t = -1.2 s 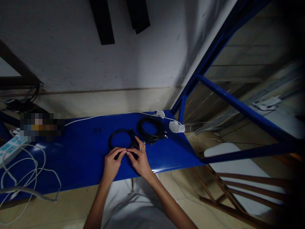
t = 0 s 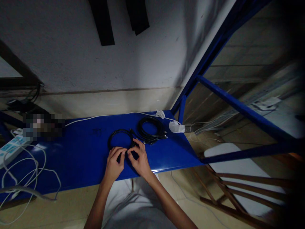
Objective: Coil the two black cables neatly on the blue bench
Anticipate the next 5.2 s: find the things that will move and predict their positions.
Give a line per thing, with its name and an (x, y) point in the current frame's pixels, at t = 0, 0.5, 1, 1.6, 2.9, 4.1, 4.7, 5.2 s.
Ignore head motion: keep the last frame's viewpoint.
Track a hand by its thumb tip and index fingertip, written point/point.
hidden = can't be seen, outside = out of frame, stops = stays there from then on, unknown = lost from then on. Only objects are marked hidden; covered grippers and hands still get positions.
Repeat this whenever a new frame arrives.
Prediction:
coiled black cable: (122, 141) (121, 141) (121, 141) (120, 142) (116, 153) (125, 153) stops
coiled black cable: (150, 128) (150, 128) (150, 128) (150, 128) (150, 128) (117, 136) (120, 138) (123, 144)
left hand: (124, 152)/(128, 150) (126, 154)/(129, 152) (126, 152)/(127, 148) (125, 152)/(127, 148) (112, 165)/(107, 150) (108, 142)/(109, 136) (109, 144)/(107, 140) (114, 148)/(107, 141)
right hand: (129, 152)/(127, 151) (130, 151)/(127, 150) (130, 154)/(123, 149) (130, 155)/(124, 145) (151, 137)/(149, 136) (123, 152)/(126, 127) (125, 123)/(122, 122) (126, 124)/(129, 130)

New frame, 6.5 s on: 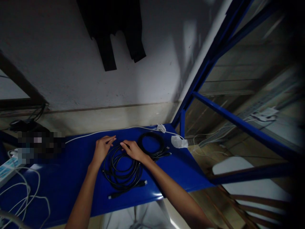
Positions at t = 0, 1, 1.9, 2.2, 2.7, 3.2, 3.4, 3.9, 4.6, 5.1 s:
left hand: (116, 139)/(117, 136) (123, 148)/(125, 144) (123, 149)/(124, 144) (123, 149)/(124, 145) (125, 149)/(125, 145) (126, 148)/(127, 147) (128, 147)/(128, 146) (126, 146)/(127, 147) (125, 148)/(125, 150) (123, 148)/(124, 145)
right hand: (121, 144)/(122, 149) (124, 144)/(123, 141) (125, 144)/(124, 145) (125, 143)/(124, 145) (126, 142)/(125, 144) (126, 142)/(125, 144) (127, 143)/(125, 144) (126, 143)/(125, 143) (125, 144)/(124, 145) (124, 146)/(123, 146)

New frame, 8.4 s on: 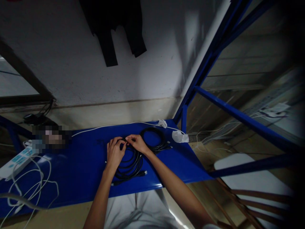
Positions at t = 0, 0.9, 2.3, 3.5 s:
left hand: (125, 143)/(125, 143) (124, 143)/(125, 142) (103, 153)/(104, 149) unknown
right hand: (126, 138)/(125, 141) (126, 142)/(123, 138) (150, 154)/(147, 144) (156, 158)/(155, 149)

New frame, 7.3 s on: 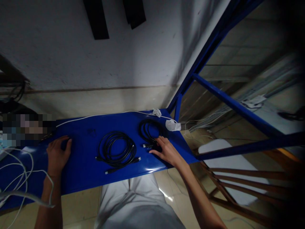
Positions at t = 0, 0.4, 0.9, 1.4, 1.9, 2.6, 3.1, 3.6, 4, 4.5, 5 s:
coiled black cable: (122, 152) (122, 152) (122, 151) (122, 137) stops
coiled black cable: (116, 146) (116, 146) (117, 145) (117, 136) stops
coiled black cable: (152, 131) (153, 130) (166, 116) (125, 136) (122, 140) (122, 141) (123, 141) (125, 142) (125, 144) stops
left hand: (71, 141)/(69, 138) (87, 150)/(87, 144) (121, 164)/(122, 152) (107, 144)/(107, 135) (92, 148)/(95, 145) (127, 171)/(132, 165) (127, 161)/(128, 150) (122, 157)/(129, 152) (127, 164)/(133, 156) (129, 164)/(133, 159) (129, 163)/(131, 156)
right hand: (151, 150)/(153, 143) (155, 140)/(156, 139) (164, 127)/(166, 122) (132, 147)/(132, 144) (118, 159)/(117, 152) (129, 168)/(128, 164) (138, 166)/(135, 167) (135, 159)/(133, 161) (132, 164)/(130, 167) (132, 165)/(130, 169) (131, 165)/(127, 169)

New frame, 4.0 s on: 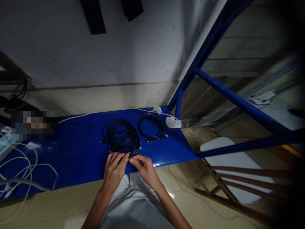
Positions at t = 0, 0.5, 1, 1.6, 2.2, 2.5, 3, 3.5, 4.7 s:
left hand: (126, 159)/(132, 152) (128, 159)/(131, 155) (128, 159)/(130, 153) (125, 155)/(131, 154) (129, 154)/(132, 156) (131, 154)/(130, 157) (130, 154)/(131, 156) (131, 154)/(132, 155) (131, 161)/(135, 159)
right hand: (130, 160)/(129, 163) (130, 161)/(129, 164) (129, 161)/(126, 165) (129, 161)/(127, 161) (129, 162)/(127, 163) (129, 162)/(127, 163) (136, 160)/(133, 158) (137, 164)/(133, 159) (138, 157)/(133, 155)

